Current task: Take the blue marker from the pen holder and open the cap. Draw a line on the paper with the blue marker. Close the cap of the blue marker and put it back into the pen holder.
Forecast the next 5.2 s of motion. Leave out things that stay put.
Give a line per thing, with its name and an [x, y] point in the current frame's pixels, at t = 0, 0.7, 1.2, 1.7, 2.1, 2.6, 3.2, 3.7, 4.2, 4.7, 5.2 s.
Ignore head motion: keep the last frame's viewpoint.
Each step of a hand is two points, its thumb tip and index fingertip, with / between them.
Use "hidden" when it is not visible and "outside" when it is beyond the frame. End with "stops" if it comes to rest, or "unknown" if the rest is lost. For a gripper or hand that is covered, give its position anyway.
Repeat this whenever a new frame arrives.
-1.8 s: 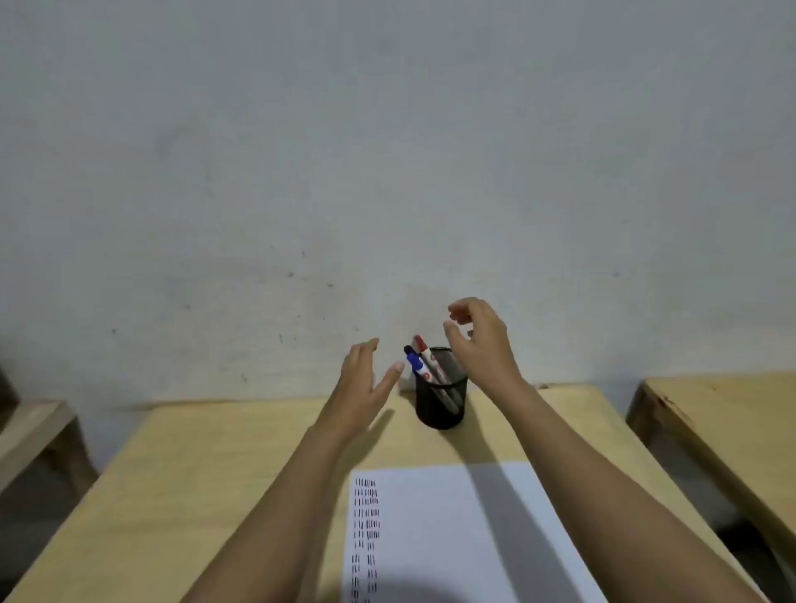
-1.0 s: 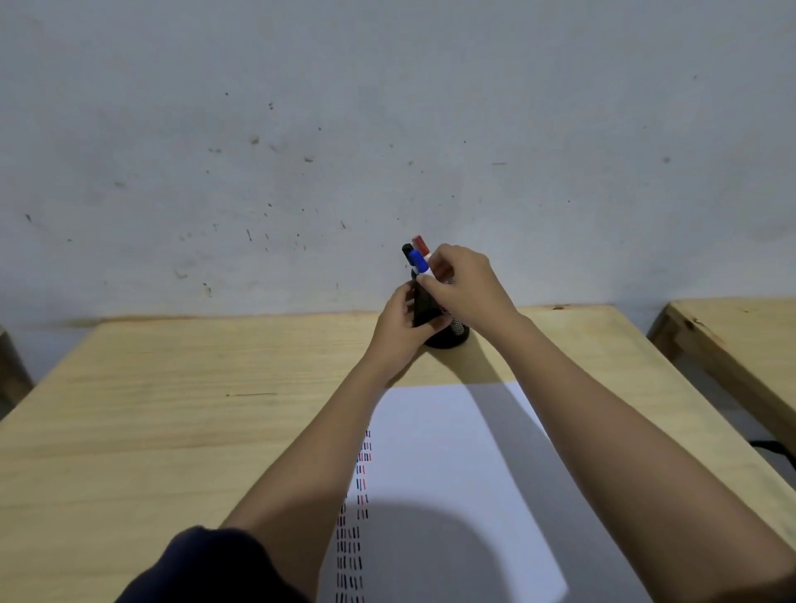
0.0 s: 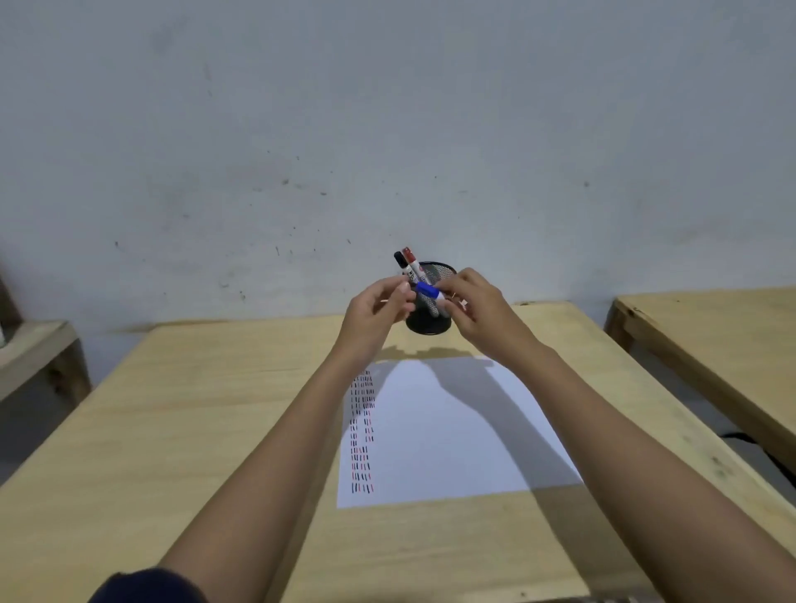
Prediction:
blue marker: [440, 297] [414, 338] [427, 347] [444, 351] [435, 353] [410, 368] [404, 368] [404, 369] [424, 364] [436, 343] [431, 337]
blue marker cap: [427, 290] [361, 337] [378, 347] [313, 379] [324, 380] [325, 387] [325, 387] [325, 387] [325, 387] [354, 348] [378, 345]
left hand: [404, 288]/[412, 282] [358, 337]/[364, 332] [373, 344]/[380, 346] [316, 387]/[315, 395] [336, 378]/[324, 370] [373, 438]/[354, 397] [374, 437]/[353, 395] [374, 437]/[352, 394] [336, 397]/[326, 370] [349, 346]/[350, 341] [373, 344]/[375, 335]
right hand: [439, 298]/[429, 289] [443, 340]/[444, 333] [418, 333]/[413, 340] [429, 339]/[425, 345] [412, 345]/[412, 349] [384, 382]/[394, 380] [376, 379]/[388, 380] [379, 381]/[389, 382] [395, 358]/[401, 364] [407, 332]/[402, 333] [400, 329]/[397, 331]

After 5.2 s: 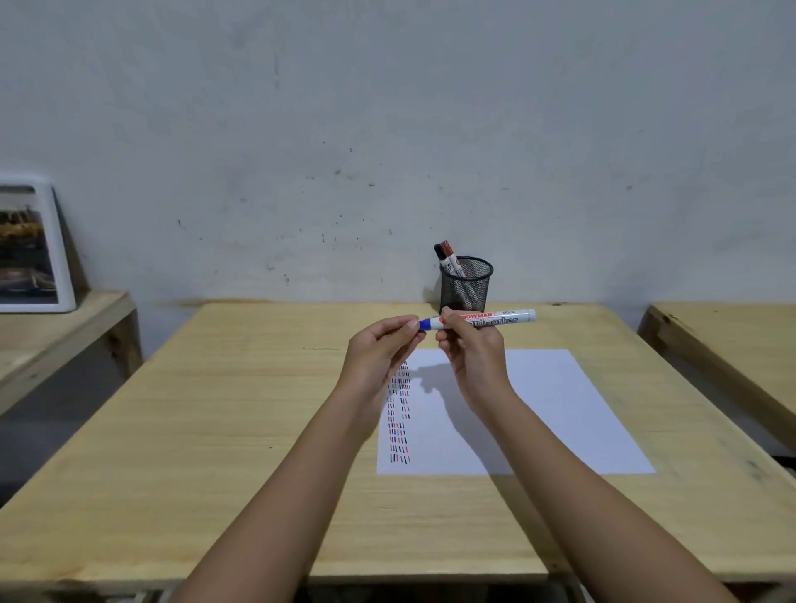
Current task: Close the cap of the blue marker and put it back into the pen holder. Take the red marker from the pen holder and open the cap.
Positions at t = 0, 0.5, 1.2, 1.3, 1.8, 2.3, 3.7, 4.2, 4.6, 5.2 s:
blue marker: [476, 320] [477, 324] [447, 333] [453, 316] [487, 239] [458, 274] stops
red marker: [459, 271] [459, 271] [459, 271] [459, 271] [459, 271] [459, 271] [484, 234] [473, 299] [473, 308] [462, 313]
blue marker cap: [423, 326] [421, 326] [444, 287] [452, 272] [497, 209] [449, 250] [442, 253] stops
red marker cap: [446, 249] [446, 249] [446, 249] [446, 249] [446, 249] [446, 249] [476, 209] [455, 296] [428, 302] [413, 318]
left hand: [417, 325]/[419, 317] [415, 326]/[418, 318] [448, 279]/[450, 271] [455, 264]/[460, 259] [472, 305]/[459, 287] [472, 298]/[457, 279] [453, 280]/[447, 271] [459, 292]/[465, 285] [424, 300]/[427, 297] [411, 308]/[417, 322]
right hand: [443, 313]/[440, 315] [445, 317]/[446, 317] [440, 346]/[442, 325] [448, 324]/[450, 306] [478, 249]/[485, 239] [458, 270]/[453, 270] [483, 232]/[479, 224] [476, 302]/[464, 297] [489, 313]/[494, 309] [464, 300]/[453, 307]

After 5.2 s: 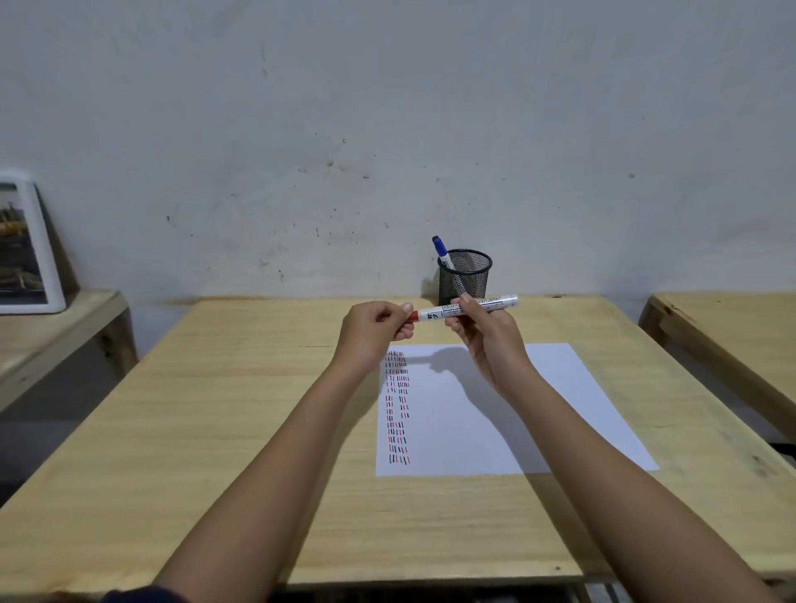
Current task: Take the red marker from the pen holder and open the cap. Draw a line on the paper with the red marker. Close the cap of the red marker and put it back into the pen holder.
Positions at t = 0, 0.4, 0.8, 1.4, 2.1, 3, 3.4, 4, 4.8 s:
red marker: [460, 310] [481, 309] [473, 326] [455, 345] [446, 345] [471, 341] [476, 341] [480, 327] [455, 328]
red marker cap: [410, 316] [362, 341] [363, 348] [363, 359] [363, 359] [363, 359] [363, 353] [422, 329] [404, 324]
left hand: [408, 305]/[414, 319] [363, 339]/[361, 349] [368, 356]/[365, 362] [410, 409]/[398, 375] [410, 410]/[392, 366] [405, 405]/[394, 375] [372, 355]/[370, 350] [421, 332]/[420, 322] [402, 324]/[401, 312]
right hand: [462, 296]/[452, 303] [479, 300]/[476, 301] [449, 323]/[453, 325] [421, 357]/[432, 358] [413, 361]/[426, 362] [445, 334]/[443, 343] [450, 332]/[444, 338] [455, 316]/[453, 319] [474, 329]/[469, 322]

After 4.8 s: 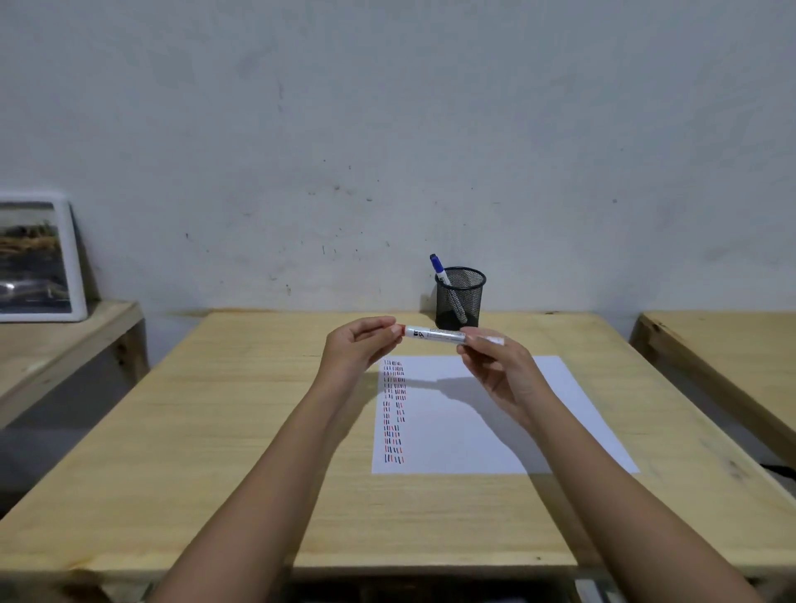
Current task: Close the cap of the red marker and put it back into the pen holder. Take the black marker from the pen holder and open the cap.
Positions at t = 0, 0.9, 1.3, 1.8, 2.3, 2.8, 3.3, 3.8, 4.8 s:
red marker: [446, 336] [493, 237] [455, 276] [451, 292] stops
black marker: hidden hidden [443, 277] [443, 277] [444, 275] [465, 251] [466, 271] [444, 323] [434, 331]
red marker cap: [400, 331] [499, 200] [448, 250] [438, 272] stops
black marker cap: hidden hidden [433, 257] [433, 257] [435, 258] [469, 229] [455, 261] [423, 317] [389, 342]
left hand: [399, 332]/[398, 321] [455, 298]/[433, 285] [465, 303]/[450, 283] [463, 301]/[451, 283] [466, 299]/[454, 281] [465, 297]/[451, 284] [447, 260]/[442, 249] [417, 311]/[420, 305] [385, 339]/[390, 340]
right hand: [464, 337]/[460, 331] [485, 243]/[490, 238] [456, 281]/[455, 282] [460, 280]/[448, 279] [444, 274]/[438, 272] [467, 244]/[463, 236] [467, 276]/[451, 263] [445, 328]/[438, 325] [413, 326]/[408, 331]

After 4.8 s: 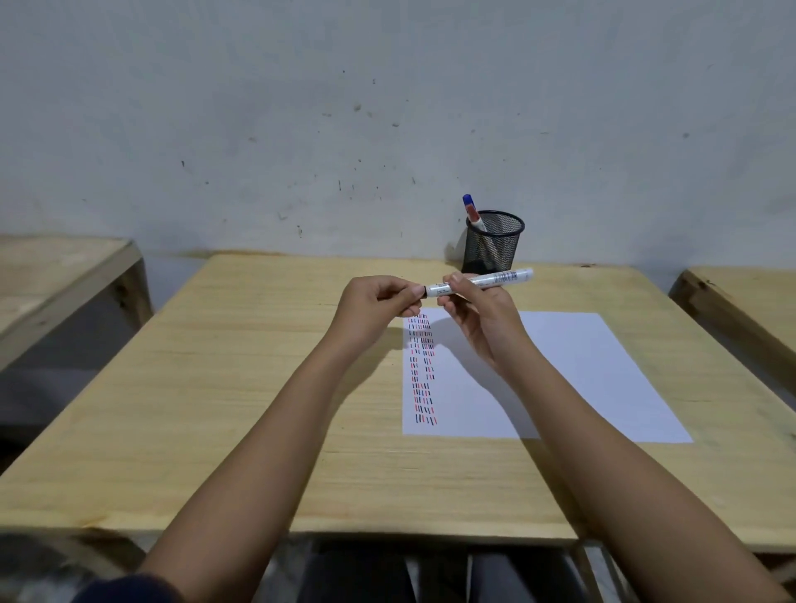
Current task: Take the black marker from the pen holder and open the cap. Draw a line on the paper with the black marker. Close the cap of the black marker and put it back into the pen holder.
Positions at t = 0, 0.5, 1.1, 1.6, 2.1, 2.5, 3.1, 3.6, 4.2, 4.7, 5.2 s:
black marker: [476, 282] [522, 277] [501, 292] [487, 312] [481, 311] [481, 312] [512, 306] [497, 320] [514, 292] [510, 296] [487, 273]
black marker cap: [422, 292] [383, 306] [380, 323] [380, 323] [380, 323] [380, 323] [390, 328] [398, 333] [452, 296] [451, 296] [446, 261]
left hand: [418, 289]/[423, 291] [384, 300]/[382, 308] [396, 317]/[374, 299] [440, 381]/[411, 334] [440, 381]/[412, 334] [440, 380]/[411, 335] [417, 356]/[405, 325] [391, 332]/[396, 334] [446, 293]/[446, 289] [446, 292]/[449, 289] [441, 250]/[445, 250]
right hand: [449, 276]/[445, 281] [500, 270]/[499, 266] [464, 295]/[474, 295] [456, 322]/[462, 323] [451, 322]/[457, 323] [451, 323]/[459, 326] [483, 294]/[484, 302] [474, 310]/[473, 313] [487, 282]/[485, 286] [483, 286]/[476, 287] [504, 289]/[497, 271]

